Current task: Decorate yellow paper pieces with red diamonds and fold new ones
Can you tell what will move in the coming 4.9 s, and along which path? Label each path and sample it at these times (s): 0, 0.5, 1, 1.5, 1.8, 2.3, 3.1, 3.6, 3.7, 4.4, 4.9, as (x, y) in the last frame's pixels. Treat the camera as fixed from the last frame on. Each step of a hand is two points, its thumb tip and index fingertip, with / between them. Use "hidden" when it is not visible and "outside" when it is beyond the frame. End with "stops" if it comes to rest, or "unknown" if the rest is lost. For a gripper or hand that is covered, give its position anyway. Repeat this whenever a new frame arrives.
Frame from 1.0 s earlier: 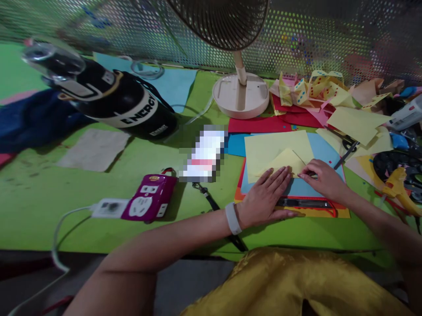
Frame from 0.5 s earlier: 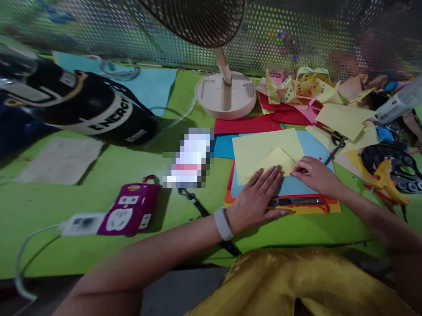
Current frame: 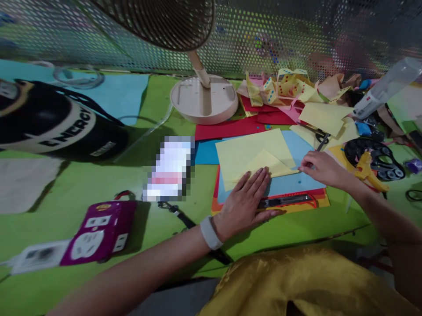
left hand: (277, 215)/(274, 175) (277, 215)/(273, 175) (274, 215)/(271, 175) (244, 217)/(244, 178) (258, 183)/(254, 180) (268, 178)/(258, 180) (241, 185)/(223, 184) (246, 181)/(246, 179) (250, 184)/(254, 180) (248, 180)/(254, 180) (253, 172)/(251, 175)
right hand: (297, 168)/(302, 171) (265, 211)/(268, 173) (283, 203)/(287, 173) (295, 190)/(298, 167) (278, 173)/(282, 172) (273, 176)/(280, 175) (296, 178)/(306, 178) (286, 177)/(287, 176) (284, 178)/(283, 178) (285, 176)/(281, 178) (281, 171)/(282, 174)

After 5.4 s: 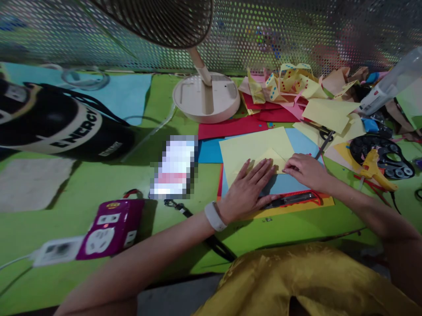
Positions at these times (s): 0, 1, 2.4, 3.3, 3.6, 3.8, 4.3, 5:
left hand: (277, 198)/(279, 167) (276, 195)/(279, 169) (257, 199)/(253, 169) (280, 171)/(261, 182) (279, 176)/(262, 180) (279, 177)/(262, 180) (278, 177)/(262, 180) (247, 182)/(228, 186)
right hand: (284, 170)/(285, 172) (275, 195)/(274, 167) (289, 195)/(287, 166) (292, 175)/(294, 162) (275, 173)/(281, 173) (273, 174)/(281, 172) (272, 174)/(278, 166) (294, 172)/(302, 166)

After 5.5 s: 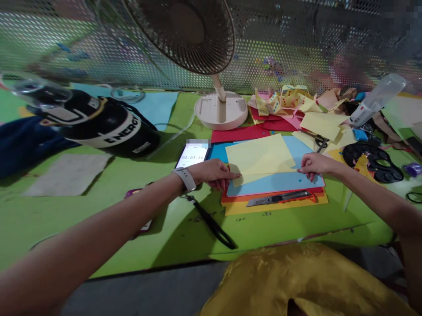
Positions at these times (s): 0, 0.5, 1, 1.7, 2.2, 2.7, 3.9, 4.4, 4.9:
folded yellow paper triangle: (269, 166) (270, 164) (267, 156) (275, 166) (275, 171) (277, 168) (275, 170) (276, 166) (273, 169)
left hand: (245, 181)/(226, 185) (260, 175)/(253, 179) (269, 155)/(267, 163) (270, 162)/(267, 168) (274, 165)/(268, 174) (271, 163)/(269, 170) (270, 162)/(267, 170) (273, 169)/(280, 166) (275, 167)/(277, 174)
right hand: (296, 173)/(303, 169) (283, 173)/(286, 170) (280, 169)/(284, 173) (282, 184)/(270, 184) (283, 188)/(270, 188) (288, 178)/(273, 180) (284, 187)/(273, 189) (277, 175)/(279, 171) (275, 174)/(276, 163)

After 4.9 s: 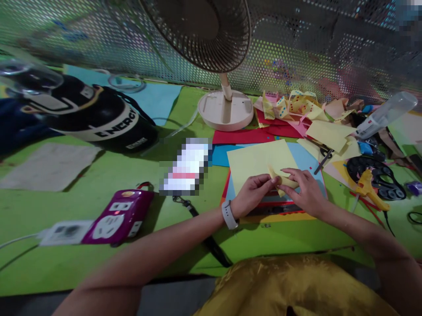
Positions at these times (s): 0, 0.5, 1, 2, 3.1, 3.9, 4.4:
left hand: (281, 179)/(281, 185) (271, 172)/(273, 176) (271, 173)/(272, 178) (273, 174)/(274, 179) (283, 187)/(285, 186) stops
right hand: (280, 185)/(281, 173) (286, 181)/(289, 168) (286, 177)/(288, 179) (290, 171)/(289, 180) (286, 176)/(288, 183) (294, 165)/(291, 179) (282, 181)/(287, 186)

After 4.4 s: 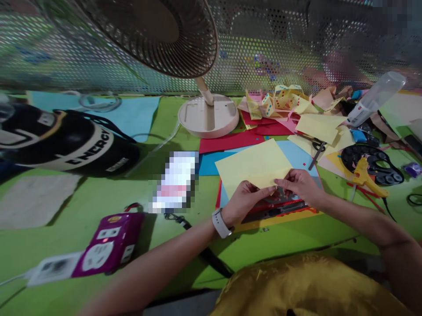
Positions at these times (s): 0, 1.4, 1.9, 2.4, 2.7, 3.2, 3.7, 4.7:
folded yellow paper triangle: (266, 182) (265, 182) (265, 168) (262, 177) (259, 166) (257, 163) stops
black-handled scissors: (316, 143) (316, 143) (316, 143) (316, 143) (316, 143) (312, 147) (293, 156) (299, 151)
left hand: (278, 189)/(279, 187) (274, 195)/(272, 197) (257, 166)/(260, 164) (261, 171)/(255, 165) (257, 166)/(251, 164) (255, 168)/(253, 159) (253, 168)/(251, 160) (252, 161)/(246, 165)
right hand: (273, 182)/(281, 186) (281, 176)/(283, 174) (282, 178)/(279, 171) (285, 166)/(284, 174) (319, 149)/(317, 147) (312, 151)/(312, 150) (301, 162)/(302, 157) (309, 160)/(312, 152)

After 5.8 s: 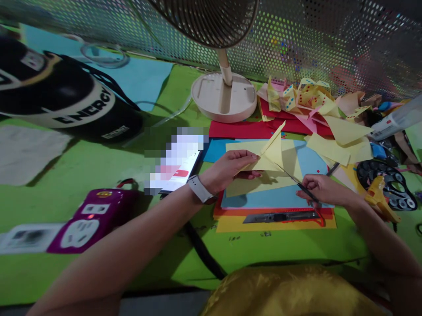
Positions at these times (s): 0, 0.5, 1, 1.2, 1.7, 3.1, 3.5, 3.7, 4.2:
folded yellow paper triangle: (271, 155) (272, 155) (272, 155) (272, 155) (272, 155) (276, 157) (277, 160) stops
left hand: (262, 157)/(257, 160) (261, 158)/(258, 161) (261, 158)/(257, 163) (261, 158)/(257, 161) (260, 157)/(257, 161) (265, 159)/(260, 164) (268, 161)/(261, 165) stops

